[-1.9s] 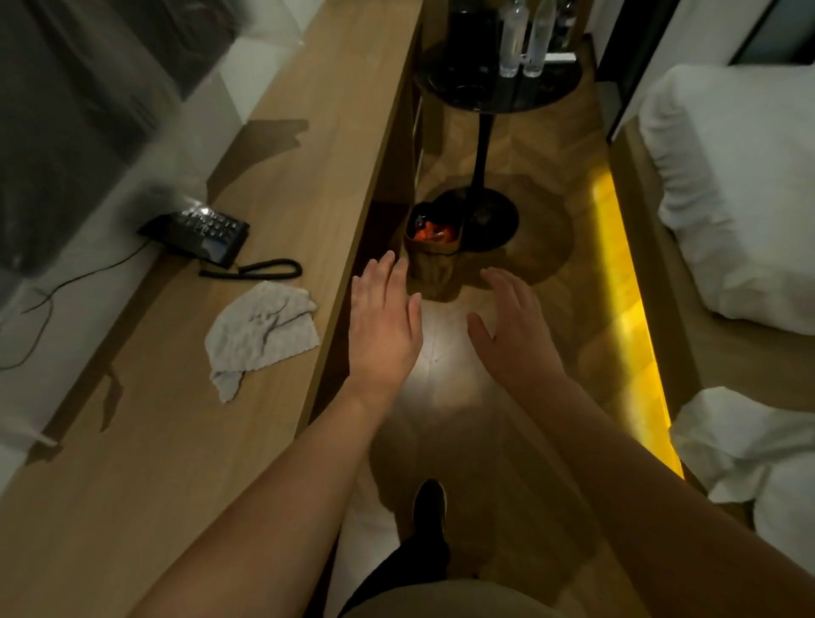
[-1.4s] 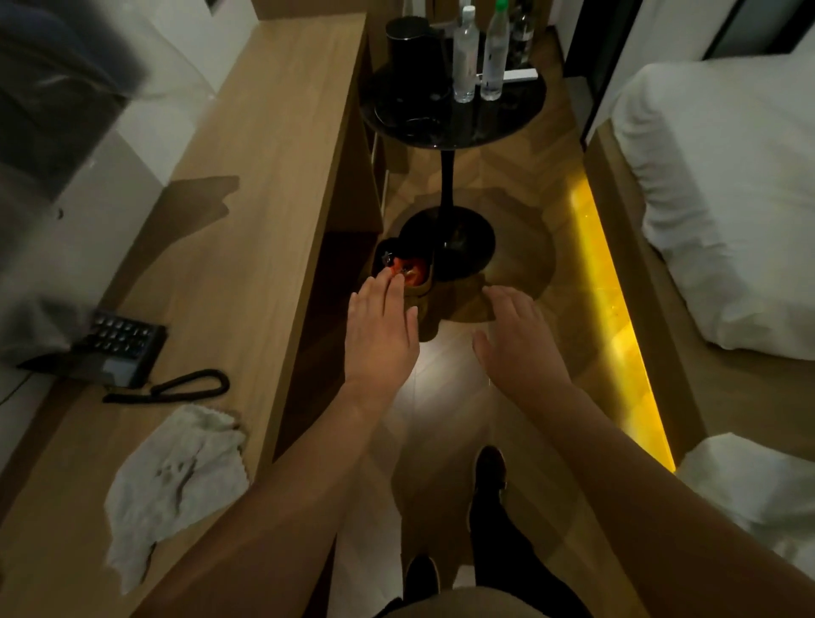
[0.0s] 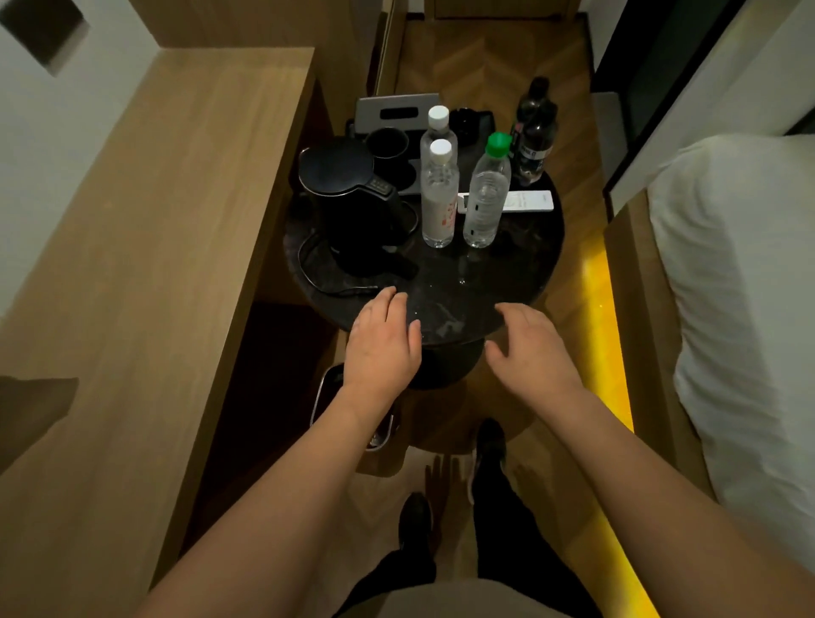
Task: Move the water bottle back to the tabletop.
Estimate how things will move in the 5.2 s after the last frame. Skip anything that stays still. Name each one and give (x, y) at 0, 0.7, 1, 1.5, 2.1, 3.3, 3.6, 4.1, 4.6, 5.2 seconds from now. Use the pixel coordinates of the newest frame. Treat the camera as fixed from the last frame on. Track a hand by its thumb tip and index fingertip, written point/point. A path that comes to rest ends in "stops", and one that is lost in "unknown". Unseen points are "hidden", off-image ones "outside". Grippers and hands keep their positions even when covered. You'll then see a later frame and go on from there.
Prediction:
clear water bottle with white cap: (439, 198) (439, 198) (430, 200) (431, 206) (417, 249) outside outside outside hidden hidden
clear water bottle with green cap: (486, 194) (486, 194) (486, 201) (485, 204) (463, 222) outside outside outside hidden hidden
left hand: (416, 319)/(401, 291) (454, 163)/(421, 144) (452, 163)/(430, 156) (451, 168)/(427, 166) (428, 193)/(397, 196) outside outside unknown
right hand: (484, 340)/(497, 300) (486, 166)/(500, 143) (481, 162)/(488, 154) (481, 161)/(489, 162) (453, 177)/(457, 174) outside outside unknown

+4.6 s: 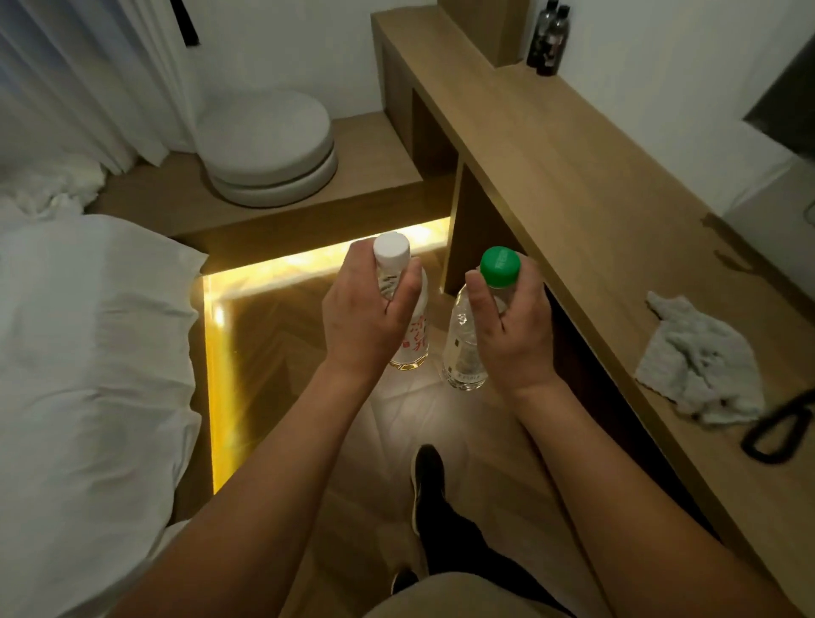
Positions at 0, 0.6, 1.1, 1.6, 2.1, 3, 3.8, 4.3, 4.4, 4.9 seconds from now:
clear water bottle with white cap: (402, 303) (358, 136) (314, 50) (315, 8) outside outside outside outside stops
clear water bottle with green cap: (476, 322) (410, 129) (348, 42) outside outside outside outside outside stops
left hand: (413, 260)/(388, 257) (361, 90)/(343, 105) (313, 10)/(304, 27) outside outside outside outside (550, 5)/(548, 6) stops
right hand: (473, 277)/(488, 266) (401, 90)/(413, 95) (341, 13)/(353, 23) outside outside outside (527, 3)/(537, 15) (552, 12)/(560, 19) stops

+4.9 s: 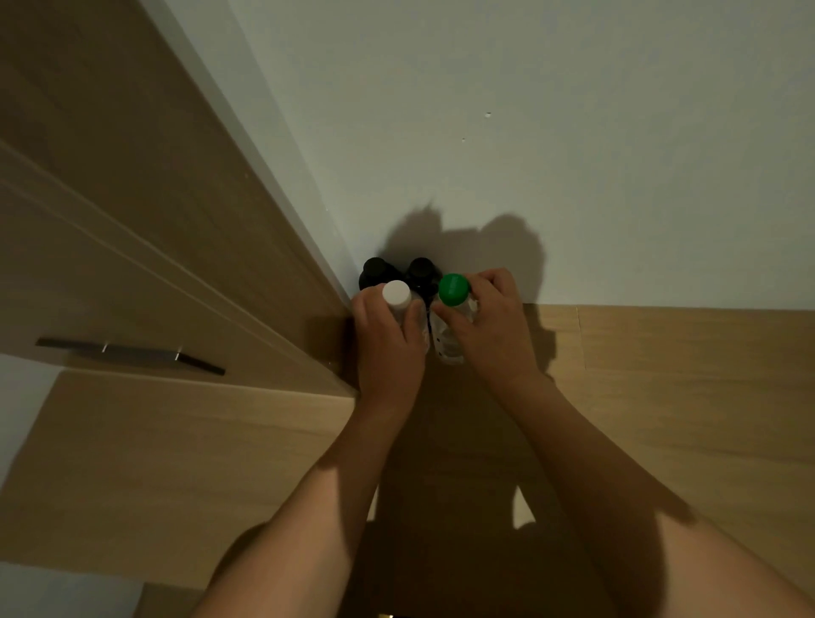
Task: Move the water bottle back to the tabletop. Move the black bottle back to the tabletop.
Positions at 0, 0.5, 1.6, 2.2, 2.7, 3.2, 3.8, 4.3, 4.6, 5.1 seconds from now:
clear water bottle with white cap: (401, 316) (403, 313) (416, 343) stops
left hand: (416, 302)/(395, 291) (416, 302)/(390, 270) outside outside unknown
right hand: (437, 304)/(456, 295) (444, 311)/(460, 280) outside unknown

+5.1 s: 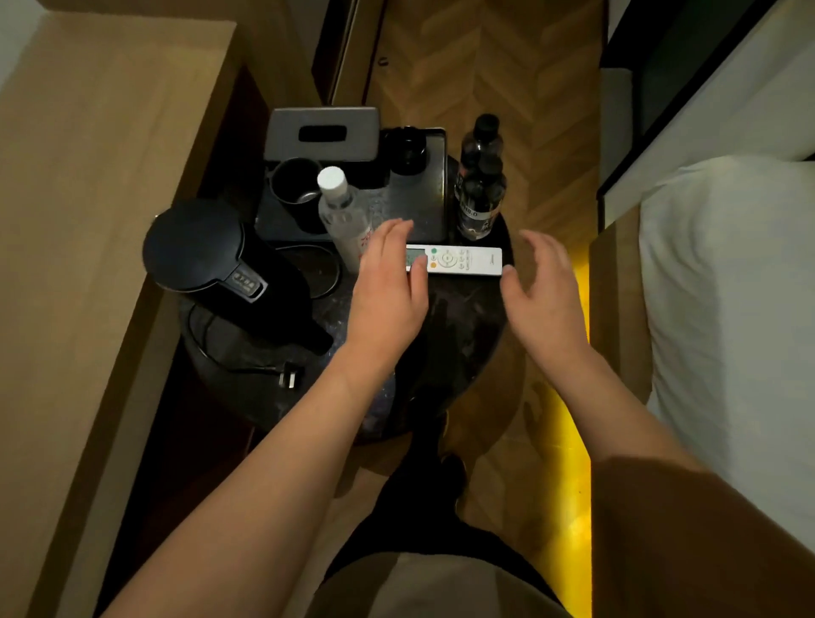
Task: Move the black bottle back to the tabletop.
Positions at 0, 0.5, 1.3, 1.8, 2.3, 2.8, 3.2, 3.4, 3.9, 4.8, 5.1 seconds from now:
black bottle with printed label: (481, 199) (481, 197) (445, 201) (340, 366) outside outside outside outside hidden hidden hidden
black bottle with printed label: (480, 145) (480, 145) (503, 120) (377, 295) (200, 602) outside outside outside hidden hidden hidden
left hand: (417, 256)/(405, 224) (485, 187)/(464, 163) (456, 179)/(428, 163) (327, 355)/(297, 353) outside outside unknown
right hand: (507, 265)/(520, 230) (499, 127)/(506, 100) (490, 104)/(493, 88) (356, 285)/(354, 266) outside/(142, 604) outside unknown

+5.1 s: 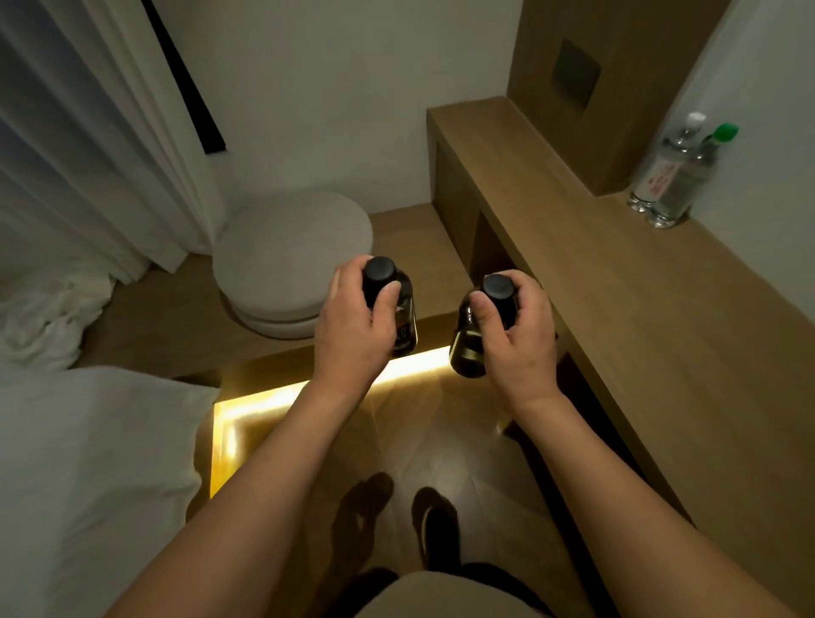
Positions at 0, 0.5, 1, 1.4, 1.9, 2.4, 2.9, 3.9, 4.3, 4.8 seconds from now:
black bottle with printed label: (393, 307) (390, 192) (423, 148) (518, 155) (657, 188) (748, 202) (708, 215) (704, 209) (711, 197) (711, 197)
black bottle with printed label: (481, 327) (437, 179) (445, 108) (551, 101) (697, 138) (781, 159) (770, 158) (753, 160) (759, 161) (767, 161)
left hand: (393, 282)/(380, 264) (381, 137)/(375, 129) (417, 89)/(415, 79) (526, 91)/(529, 81) (691, 112)/(700, 104) (790, 131)/(788, 129) (745, 156)/(740, 147) (760, 124)/(749, 139) (787, 155)/(804, 156) outside
right hand: (473, 294)/(489, 278) (434, 156)/(450, 154) (453, 94)/(465, 100) (562, 98)/(575, 105) (709, 152)/(734, 154) (791, 177)/(812, 188) (771, 173)/(786, 182) (748, 175)/(775, 179) (793, 189)/outside (812, 359)/outside

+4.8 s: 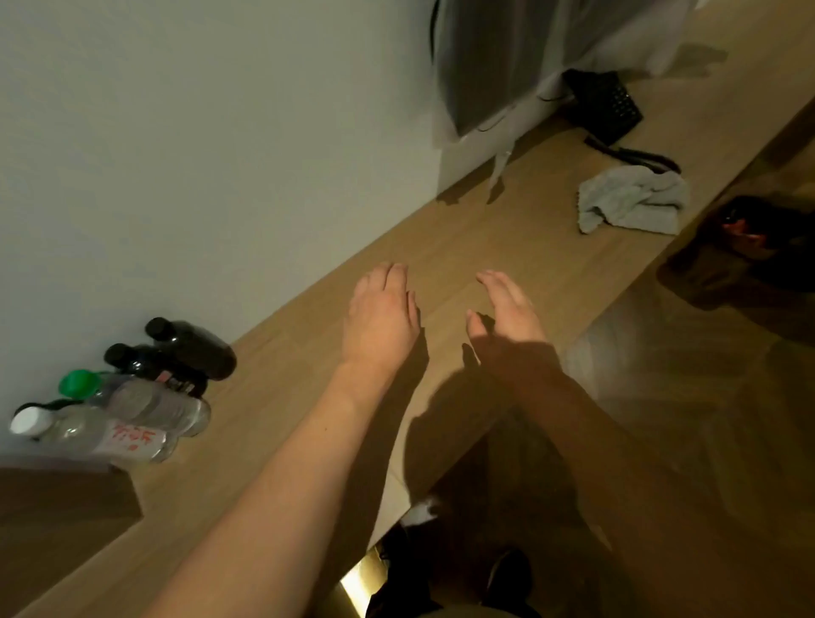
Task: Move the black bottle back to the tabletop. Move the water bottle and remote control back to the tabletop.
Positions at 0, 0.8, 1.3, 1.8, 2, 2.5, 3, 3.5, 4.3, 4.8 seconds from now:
left hand: (409, 290)/(399, 263) outside outside outside outside outside outside outside outside outside
right hand: (468, 312)/(476, 270) outside outside outside outside outside outside outside outside outside

